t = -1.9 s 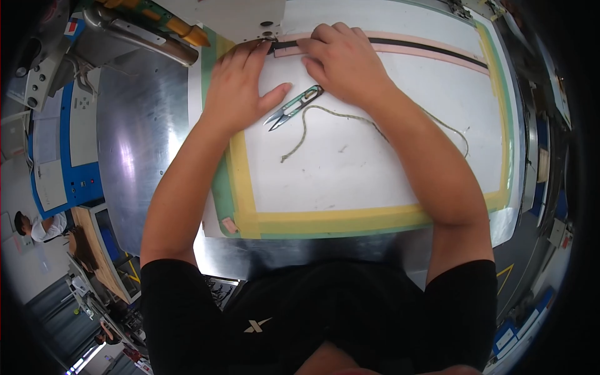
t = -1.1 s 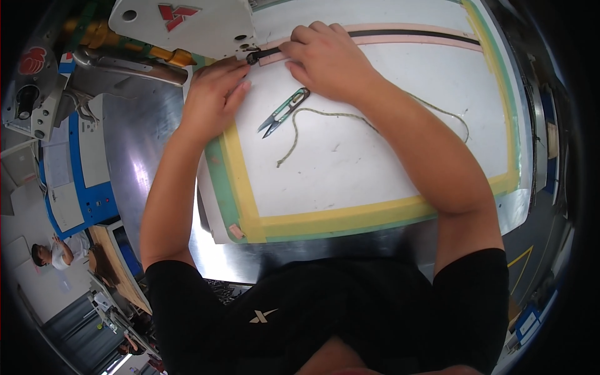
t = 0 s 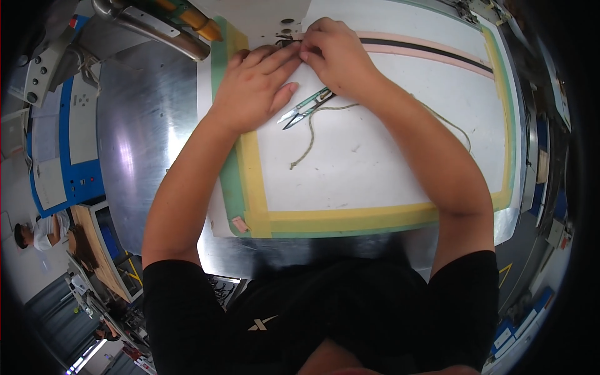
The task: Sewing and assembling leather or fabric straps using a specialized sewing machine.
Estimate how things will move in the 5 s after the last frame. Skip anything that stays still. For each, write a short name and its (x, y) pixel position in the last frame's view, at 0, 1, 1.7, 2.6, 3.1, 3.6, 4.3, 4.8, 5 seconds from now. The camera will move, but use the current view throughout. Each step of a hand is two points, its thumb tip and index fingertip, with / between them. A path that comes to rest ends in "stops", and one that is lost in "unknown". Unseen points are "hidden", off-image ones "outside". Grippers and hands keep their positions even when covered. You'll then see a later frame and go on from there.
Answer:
left hand: (289, 86)/(295, 59) (293, 84)/(286, 47) (293, 81)/(288, 44) (294, 79)/(288, 42) (297, 77)/(292, 44) (306, 73)/(295, 44) (319, 68)/(304, 40) (331, 64)/(310, 36) (343, 64)/(320, 36)
right hand: (304, 50)/(304, 51) (323, 53)/(317, 50) (326, 56)/(319, 50) (328, 56)/(317, 49) (328, 56)/(320, 52) (329, 56)/(324, 51) (354, 55)/(344, 43) (414, 54)/(401, 39) (407, 54)/(396, 39)

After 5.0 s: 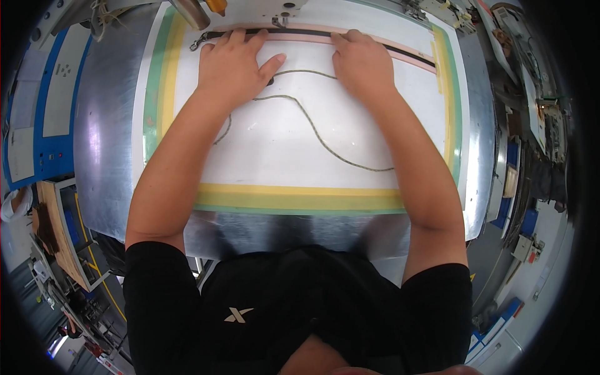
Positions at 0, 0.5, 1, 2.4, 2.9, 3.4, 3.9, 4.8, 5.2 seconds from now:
black strap with metal clasp: (321, 34) (309, 32) (301, 31) (283, 31) (270, 30) (260, 30) (259, 31) (306, 32) (292, 33)
thread snips on a cord: (270, 82) (270, 82) (270, 82) (270, 82) (270, 82) (270, 82) (188, 85) (327, 108) (380, 55)
left hand: (276, 57)/(261, 32) (307, 65)/(288, 31) (298, 64)/(279, 32) (347, 73)/(324, 35) (371, 79)/(351, 39) (361, 76)/(346, 38) (211, 83)/(203, 70) (343, 117)/(330, 107) (312, 71)/(306, 37)
right hand: (344, 51)/(337, 37) (328, 52)/(326, 44) (384, 59)/(371, 45) (402, 67)/(392, 52) (386, 68)/(379, 50) (375, 65)/(370, 50) (376, 64)/(370, 47) (355, 134)/(351, 101) (395, 67)/(401, 59)

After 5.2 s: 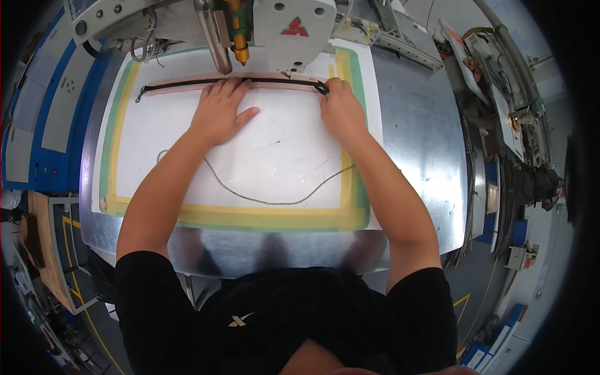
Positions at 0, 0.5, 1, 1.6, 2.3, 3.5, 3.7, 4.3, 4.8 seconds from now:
black strap with metal clasp: (232, 81) (231, 79) (233, 80) (257, 78) (335, 85) (360, 89) stops
thread snips on a cord: (322, 90) (321, 91) (322, 101) (356, 104) (336, 97) (338, 97) (338, 97) (329, 100) (308, 100)
left hand: (253, 109)/(248, 83) (254, 107)/(248, 82) (248, 102)/(236, 80) (208, 98)/(193, 80) (283, 117)/(275, 85) (281, 111)/(281, 80) (282, 110)/(279, 77) stops
right hand: (323, 98)/(330, 90) (321, 89)/(326, 83) (331, 99)/(323, 87) (360, 107)/(351, 90) (343, 99)/(338, 93) (334, 99)/(337, 94) (335, 99)/(338, 94) (331, 98)/(320, 83) (318, 97)/(301, 81)

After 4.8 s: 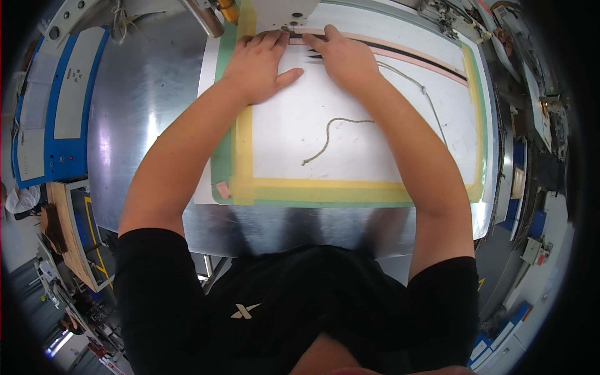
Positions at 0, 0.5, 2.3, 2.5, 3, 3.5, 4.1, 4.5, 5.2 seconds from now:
black strap with metal clasp: (382, 47) (383, 47) (389, 50) (386, 49) (386, 49) (368, 43) stops
thread snips on a cord: (317, 54) (318, 54) (338, 55) (358, 58) (346, 57) (408, 70) (396, 68) (395, 67) (428, 77)
left hand: (296, 69)/(283, 33) (296, 68)/(283, 34) (296, 65)/(286, 33) (295, 65)/(284, 34) (309, 60)/(298, 31) (312, 63)/(297, 35) (355, 71)/(342, 40) (373, 72)/(359, 40) (393, 78)/(379, 45)
right hand: (332, 54)/(311, 37) (331, 53)/(310, 36) (351, 54)/(333, 38) (369, 58)/(353, 41) (360, 57)/(344, 39) (418, 76)/(405, 54) (410, 70)/(397, 50) (409, 69)/(396, 49) (441, 81)/(426, 60)

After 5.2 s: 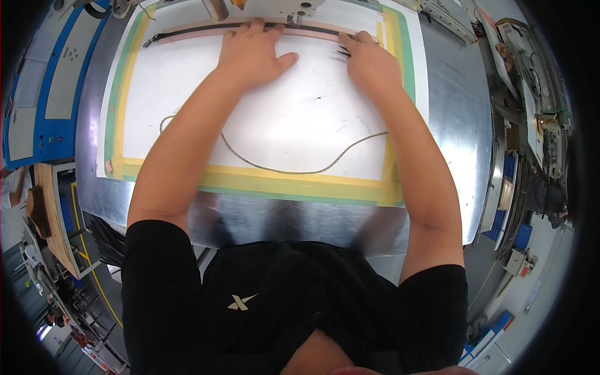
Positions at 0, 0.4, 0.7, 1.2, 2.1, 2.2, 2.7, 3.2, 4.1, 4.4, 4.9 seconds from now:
black strap with metal clasp: (262, 25) (266, 26) (267, 28) (273, 29) (260, 28) (255, 29) (253, 31) (239, 108) (245, 121) (321, 135) (417, 166)
thread snips on a cord: (345, 53) (338, 51) (358, 58) (363, 61) (360, 59) (356, 59) (357, 61) (351, 59) (349, 89) (368, 198) (482, 166)
left hand: (289, 55)/(278, 25) (314, 60)/(301, 29) (313, 60)/(297, 31) (343, 67)/(329, 36) (174, 40)/(165, 35) (157, 41)/(148, 37) (141, 45)/(137, 55) (151, 196)/(152, 199) (154, 208)/(162, 202) (275, 213)/(284, 206) (346, 189)/(363, 178)
right hand: (361, 55)/(345, 35) (354, 54)/(339, 35) (371, 63)/(356, 43) (370, 66)/(362, 48) (365, 65)/(362, 53) (362, 64)/(360, 52) (364, 69)/(363, 57) (346, 64)/(353, 49) (336, 96)/(339, 85) (334, 220)/(315, 202) (477, 148)/(472, 159)

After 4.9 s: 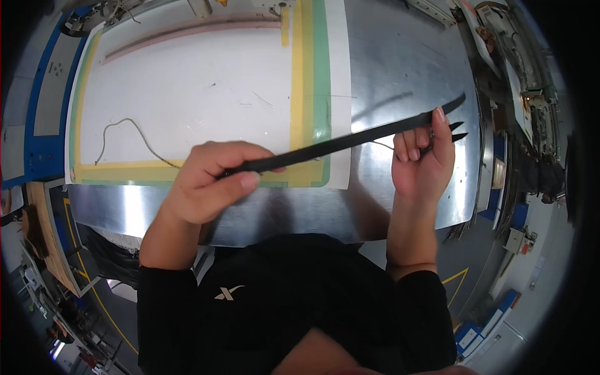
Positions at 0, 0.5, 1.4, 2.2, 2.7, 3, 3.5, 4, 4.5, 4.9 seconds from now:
black strap with metal clasp: (347, 142) (343, 141) (347, 134) (367, 129) (309, 136) (306, 144) (261, 128) (120, 203) (66, 267) (60, 253)
thread snips on a cord: (448, 135) (457, 142) (472, 160) (468, 170) (457, 173) (458, 175) (448, 165) (396, 196) (362, 142) (357, 139)
left hand: (253, 178)/(275, 164) (248, 175)/(266, 156) (206, 155)/(221, 132) (159, 131)/(162, 116) (71, 162)/(68, 149) (58, 179)/(53, 165) (77, 155)/(76, 137) (169, 168)/(168, 153) unknown
right hand: (438, 112)/(433, 127) (449, 119)/(447, 117) (469, 137)/(466, 131) (461, 144)/(467, 132) (452, 148)/(453, 137) (455, 151)/(452, 137) (430, 140)/(431, 134) (401, 178)/(380, 157) (359, 119)/(342, 118) (351, 115)/(340, 116)

